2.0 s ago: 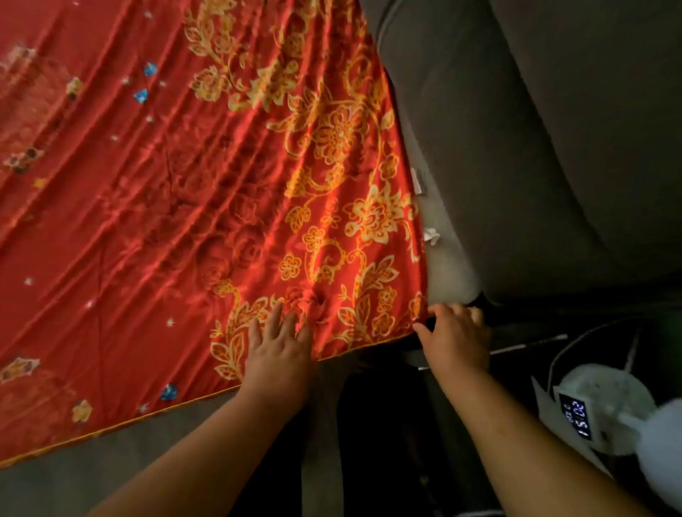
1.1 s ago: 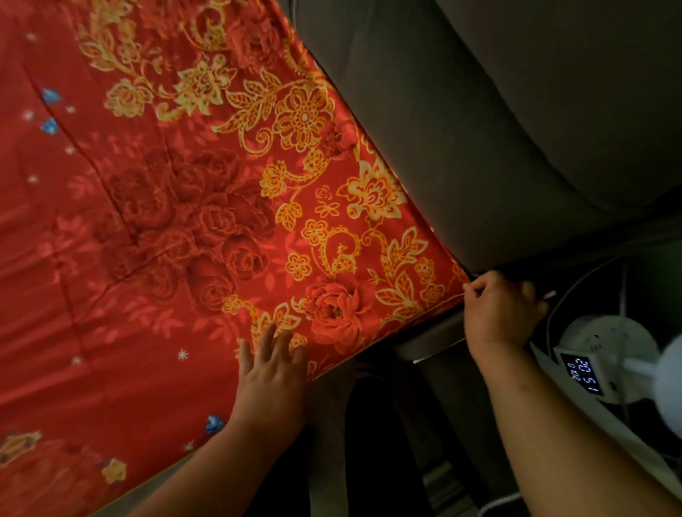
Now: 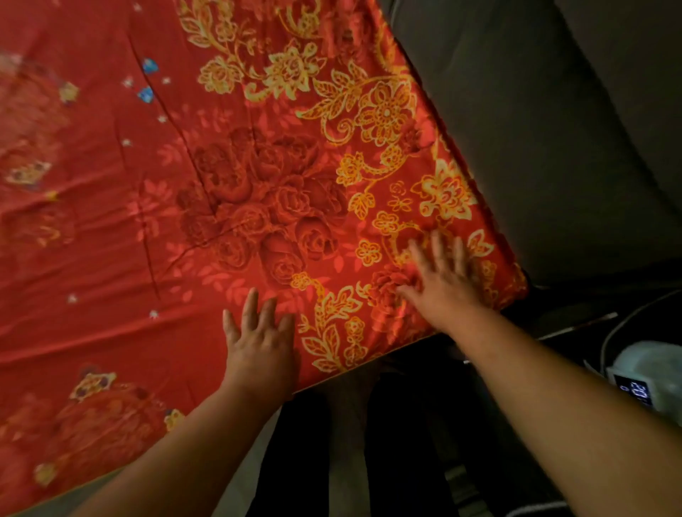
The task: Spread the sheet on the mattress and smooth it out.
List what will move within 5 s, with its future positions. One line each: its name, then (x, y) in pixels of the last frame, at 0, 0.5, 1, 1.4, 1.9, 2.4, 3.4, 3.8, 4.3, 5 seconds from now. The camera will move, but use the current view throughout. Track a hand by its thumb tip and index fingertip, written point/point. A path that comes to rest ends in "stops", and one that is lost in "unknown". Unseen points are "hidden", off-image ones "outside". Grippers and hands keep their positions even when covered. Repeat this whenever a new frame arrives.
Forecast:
red floral bed sheet: (234, 219) (209, 213) (226, 201) (236, 199) (251, 202) (204, 207) outside outside outside outside
left hand: (289, 367)/(284, 330) (252, 329)/(245, 290) (273, 301)/(266, 266) (285, 299)/(280, 261) (314, 315)/(309, 280) (259, 341)/(245, 303) outside outside outside outside
right hand: (396, 282)/(417, 236) (351, 246)/(367, 202) (412, 217)/(473, 202) (485, 285)/(497, 284) (526, 294)/(533, 305) (377, 333)/(362, 293) outside outside outside outside

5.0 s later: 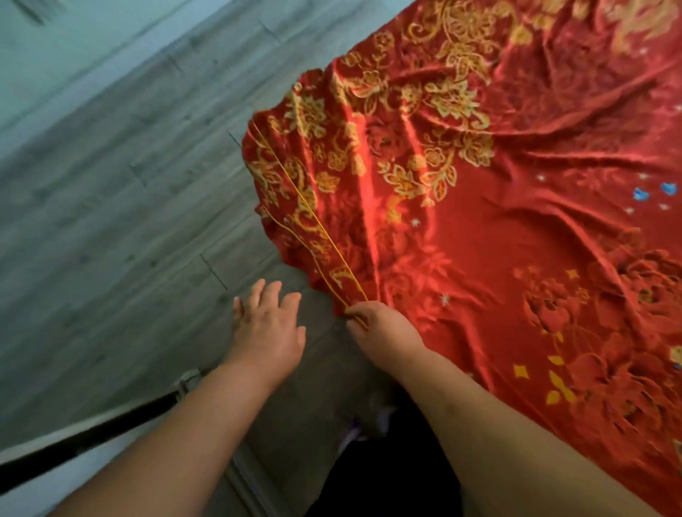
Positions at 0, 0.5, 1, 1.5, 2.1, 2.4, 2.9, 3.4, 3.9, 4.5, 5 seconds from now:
red floral bed sheet: (511, 203) (425, 117) (403, 131) (411, 140) (409, 148) (418, 153) (419, 165) (430, 167) (425, 172) (443, 167) (512, 190)
left hand: (305, 323)/(298, 288) (233, 147)/(236, 153) (228, 154)/(227, 165) (252, 138)/(249, 145) (259, 128)/(256, 131) (258, 123)/(246, 125) (273, 147)/(282, 129) (264, 138)/(259, 126) (231, 130)/(228, 136) (273, 133)/(275, 121) (336, 182)/(347, 176)
right hand: (349, 321)/(344, 315) (292, 191)/(294, 191) (278, 196)/(284, 194) (272, 205)/(279, 201) (283, 229)/(293, 221) (287, 251)/(292, 246) (367, 238)/(368, 248) (412, 243)/(425, 261) (405, 250)/(408, 258) (404, 288)/(416, 293) (436, 331)/(457, 335)

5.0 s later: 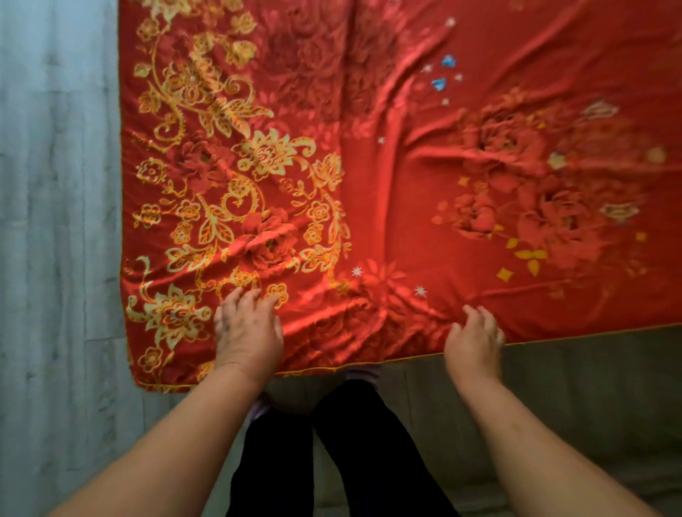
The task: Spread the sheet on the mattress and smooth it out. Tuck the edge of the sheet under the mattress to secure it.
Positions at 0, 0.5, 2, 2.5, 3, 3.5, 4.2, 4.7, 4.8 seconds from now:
red floral bed sheet: (394, 181) (590, 104) (661, 129) (661, 129) outside outside outside outside outside
left hand: (275, 318)/(273, 298) (488, 251)/(482, 233) outside outside outside outside outside outside outside
right hand: (458, 324)/(468, 306) (654, 339)/(651, 331) outside outside outside outside outside outside outside

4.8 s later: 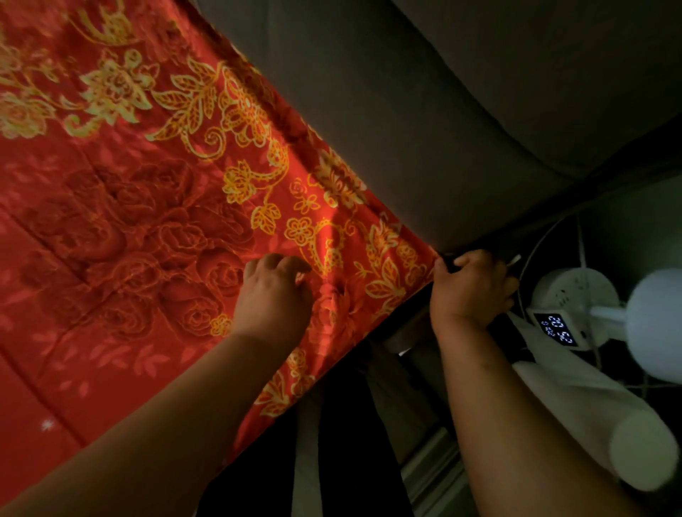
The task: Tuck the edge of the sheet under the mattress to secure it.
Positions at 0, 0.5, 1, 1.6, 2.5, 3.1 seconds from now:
red floral bed sheet: (176, 229) (118, 246) (77, 268) outside hidden hidden
left hand: (303, 284)/(307, 266) (223, 303)/(225, 277) (189, 325)/(191, 300) (73, 396)/(78, 367) outside unknown
right hand: (444, 263)/(456, 263) (350, 229)/(382, 199) (369, 266)/(416, 250) (305, 344)/(327, 305) outside outside

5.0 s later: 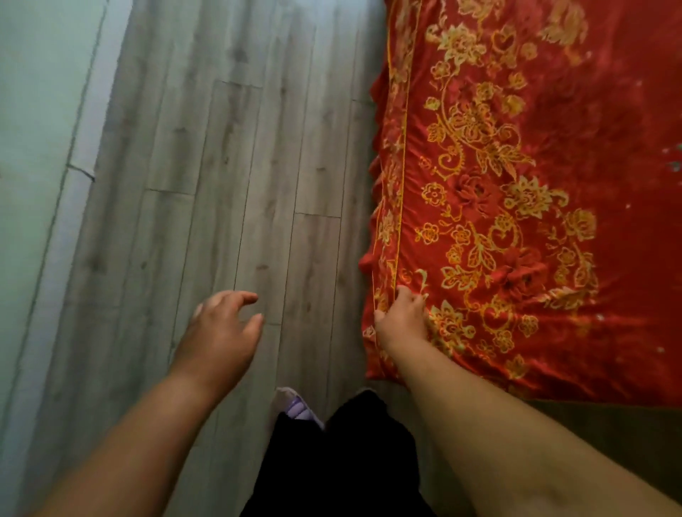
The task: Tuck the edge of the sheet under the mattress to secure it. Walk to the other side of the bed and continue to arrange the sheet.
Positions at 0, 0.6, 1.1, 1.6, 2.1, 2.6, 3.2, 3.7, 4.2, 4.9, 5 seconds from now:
red floral bed sheet: (533, 208) (565, 139) outside outside outside outside outside outside outside outside outside
left hand: (259, 314)/(254, 296) (284, 14)/outside outside outside outside outside outside outside outside outside outside
right hand: (377, 308)/(402, 288) (398, 140)/(405, 142) outside outside outside outside outside outside outside outside outside

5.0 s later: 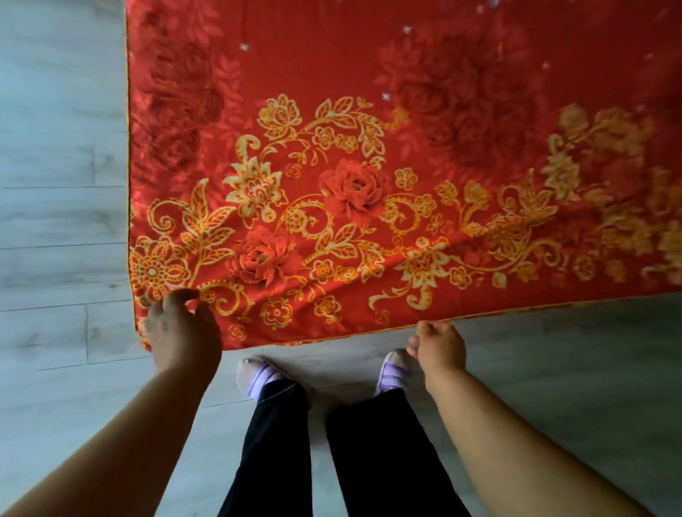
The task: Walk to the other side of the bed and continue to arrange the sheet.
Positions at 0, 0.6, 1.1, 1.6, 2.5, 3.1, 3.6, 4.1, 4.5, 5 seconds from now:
red floral bed sheet: (400, 165) (401, 167) (401, 167) (582, 167) (611, 147) (638, 153) (624, 125) (394, 89) (394, 89) (155, 199)
left hand: (199, 305)/(194, 293) (442, 287)/(440, 276) (539, 270)/(536, 258) (568, 266)/(566, 257) (577, 264)/(574, 252) (635, 251)/(631, 242) (658, 235)/(647, 221) (384, 396)/(367, 368) outside/(86, 509) outside
right hand: (423, 325)/(416, 331) (539, 321)/(529, 325) (629, 308)/(613, 309) (656, 294)/(641, 296) outside outside outside/(681, 272) (457, 321)/(445, 301) (262, 372)/(256, 345) (122, 344)/(128, 329)

